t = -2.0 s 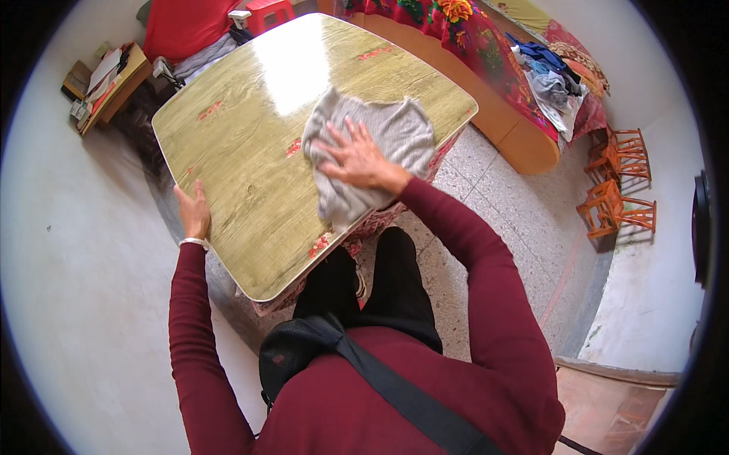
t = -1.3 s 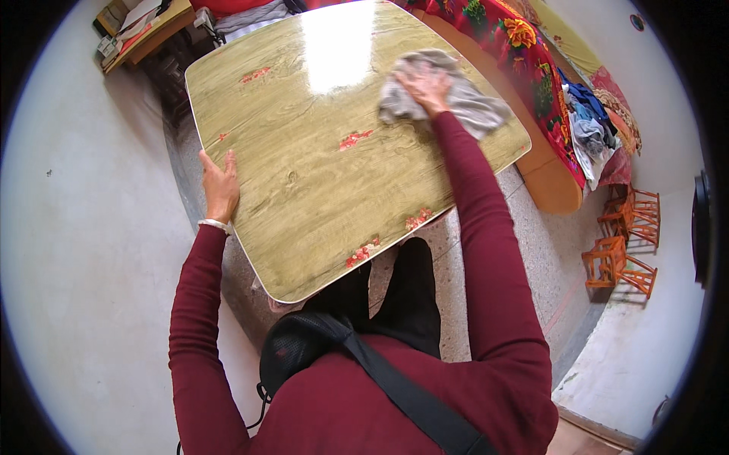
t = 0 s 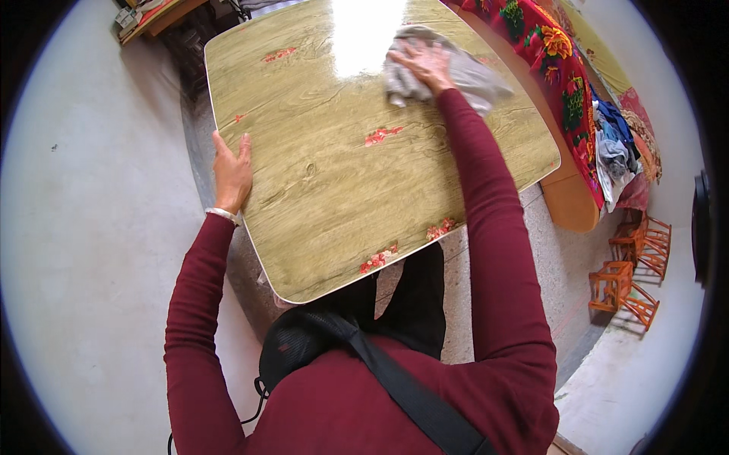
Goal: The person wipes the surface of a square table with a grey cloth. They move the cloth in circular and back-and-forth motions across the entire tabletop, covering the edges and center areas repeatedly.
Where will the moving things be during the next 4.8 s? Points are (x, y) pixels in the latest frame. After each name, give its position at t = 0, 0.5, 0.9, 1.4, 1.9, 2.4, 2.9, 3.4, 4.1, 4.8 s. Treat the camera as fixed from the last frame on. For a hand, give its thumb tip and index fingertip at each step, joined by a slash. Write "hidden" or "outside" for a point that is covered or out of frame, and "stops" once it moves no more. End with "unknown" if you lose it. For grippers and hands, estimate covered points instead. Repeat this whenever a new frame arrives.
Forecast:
grey cloth: (439, 71) (365, 179) (444, 110) (393, 187) (378, 104) (424, 115) (327, 162) (378, 107) (420, 91) (279, 160)
left hand: (247, 136)/(217, 130) (247, 131)/(221, 126) (250, 132)/(222, 129) (248, 132)/(219, 129) (253, 129)/(222, 127) (254, 131)/(222, 129) (251, 129)/(221, 126) (256, 127)/(223, 124) (265, 178)/(226, 165) (214, 189)/(214, 175)
right hand: (385, 60)/(400, 41) (350, 199)/(337, 162) (411, 102)/(425, 78) (381, 192)/(374, 156) (331, 104)/(341, 78) (405, 108)/(410, 85) (306, 177)/(293, 146) (338, 113)/(345, 89) (388, 79)/(401, 63) (247, 196)/(227, 176)

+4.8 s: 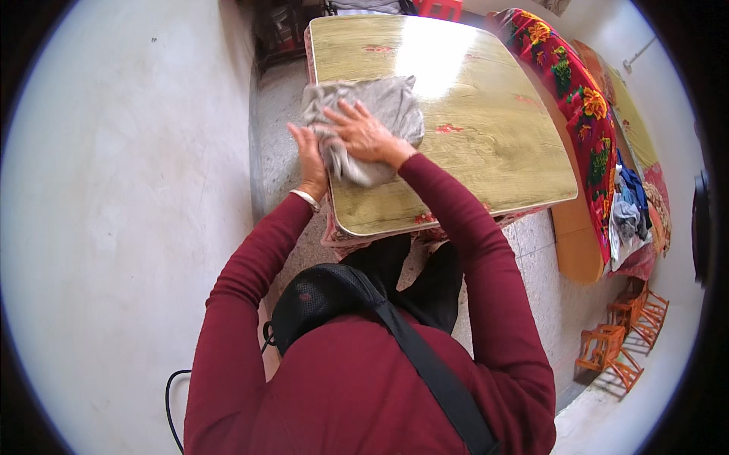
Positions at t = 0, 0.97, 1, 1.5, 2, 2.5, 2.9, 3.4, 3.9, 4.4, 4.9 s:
grey cloth: (362, 125) (425, 125) (413, 129) (484, 188) (553, 169) (438, 142) (477, 186) (545, 154) (426, 112) (481, 184) (476, 139)
left hand: (301, 127)/(294, 123) (337, 110)/(319, 104) stops
right hand: (326, 145)/(312, 124) (383, 121)/(393, 98) (371, 128)/(380, 103) (473, 199)/(480, 170) (546, 157)/(558, 148) (392, 148)/(396, 118) (465, 204)/(473, 170) (527, 132)/(538, 124) (376, 118)/(378, 90) (467, 193)/(472, 162) (435, 128)/(443, 107)

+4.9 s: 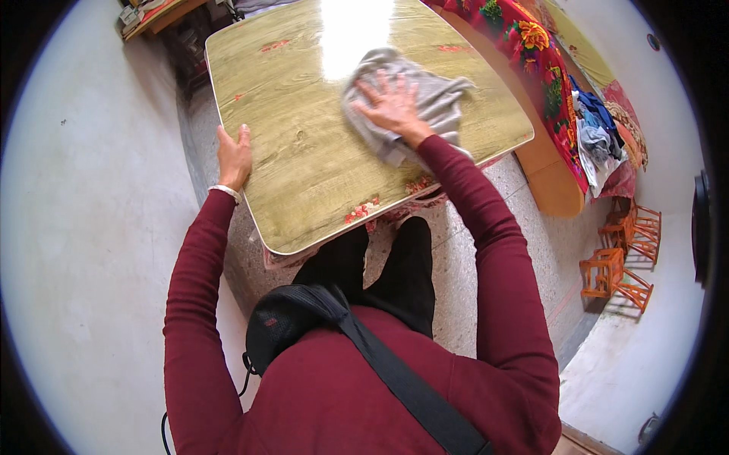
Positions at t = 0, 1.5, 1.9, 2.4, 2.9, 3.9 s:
grey cloth: (404, 107) (417, 115) (324, 112) (423, 135) (331, 108) (271, 109)
left hand: (244, 125)/(228, 125) (248, 126)/(230, 125) (247, 125)/(232, 123) (248, 125)/(234, 124) (249, 125)/(233, 123) (199, 142)/(225, 124)
right hand: (354, 109)/(360, 83) (385, 107)/(392, 80) (274, 129)/(276, 99) (402, 131)/(402, 102) (288, 125)/(290, 94) (224, 124)/(225, 94)

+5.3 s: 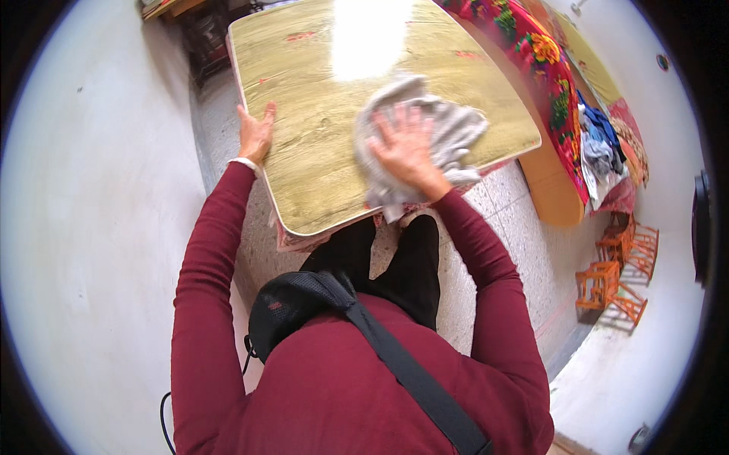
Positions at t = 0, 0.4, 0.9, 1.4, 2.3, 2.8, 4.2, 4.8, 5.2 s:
grey cloth: (418, 143) (449, 149) (508, 120) (401, 113) (423, 66) (371, 149) (389, 101) (421, 96) (349, 136)
left hand: (278, 101)/(240, 104) (272, 104)/(235, 105) (267, 107)/(248, 108) (270, 104)/(248, 105) (272, 108)/(252, 109) stops
right hand: (374, 145)/(383, 113) (450, 145)/(462, 122) (494, 101)/(506, 90) (356, 126)/(353, 98) (379, 57)/(387, 41) (358, 174)/(341, 142) (345, 102)/(348, 77) (390, 85)/(399, 65) (318, 160)/(308, 128)

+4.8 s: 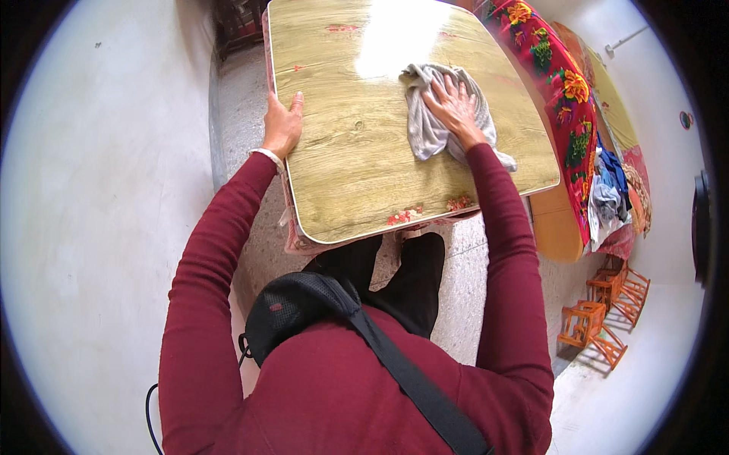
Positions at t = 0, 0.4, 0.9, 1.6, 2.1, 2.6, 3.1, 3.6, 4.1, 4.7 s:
grey cloth: (450, 113) (375, 143) (434, 101) (333, 158) (450, 122) (361, 134) (471, 164) (349, 185) (489, 163) (509, 116)
left hand: (299, 95)/(279, 93) (297, 92)/(278, 90) (302, 96)/(279, 94) (237, 89)/(272, 96) (298, 95)/(283, 94) (295, 91)/(283, 90) (295, 92)/(278, 95) (295, 92)/(281, 92) (289, 94)/(279, 94) (289, 97)/(278, 95)
right hand: (422, 97)/(432, 77) (340, 162)/(334, 126) (403, 89)/(413, 70) (306, 193)/(286, 163) (432, 110)/(436, 88) (326, 146)/(322, 112) (456, 175)/(455, 144) (310, 224)/(291, 196) (493, 152)/(500, 131) (473, 95)/(483, 81)

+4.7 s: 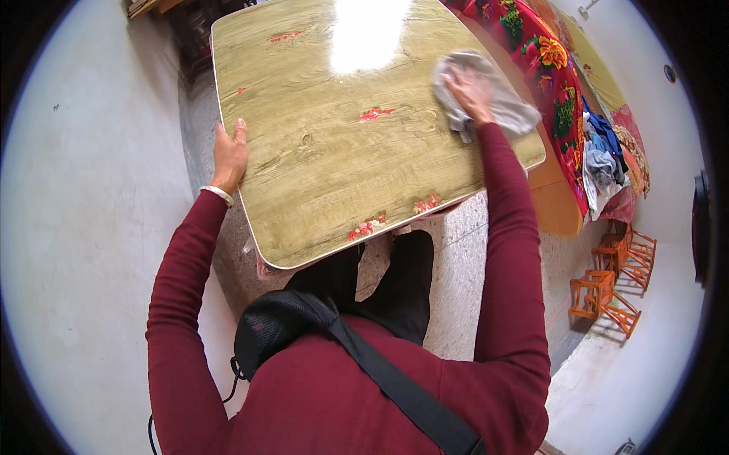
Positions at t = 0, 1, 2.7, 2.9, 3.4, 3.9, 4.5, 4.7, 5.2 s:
grey cloth: (481, 96) (449, 97) (383, 148) (381, 93) (367, 154) (308, 89) (295, 194) (317, 208) (457, 106)
left hand: (239, 120)/(231, 119) (242, 118)/(229, 119) (244, 117)/(232, 116) (252, 116)/(239, 116) (268, 166)/(235, 148) (281, 196)/(243, 168) (193, 178)/(219, 169) (211, 143)/(215, 145) (259, 129)/(235, 126)
right hand: (437, 79)/(448, 63) (417, 79)/(427, 61) (362, 137)/(356, 106) (346, 86)/(353, 61) (352, 158)/(343, 127) (259, 94)/(260, 70) (279, 237)/(250, 216) (324, 242)/(297, 221) (432, 91)/(440, 73)

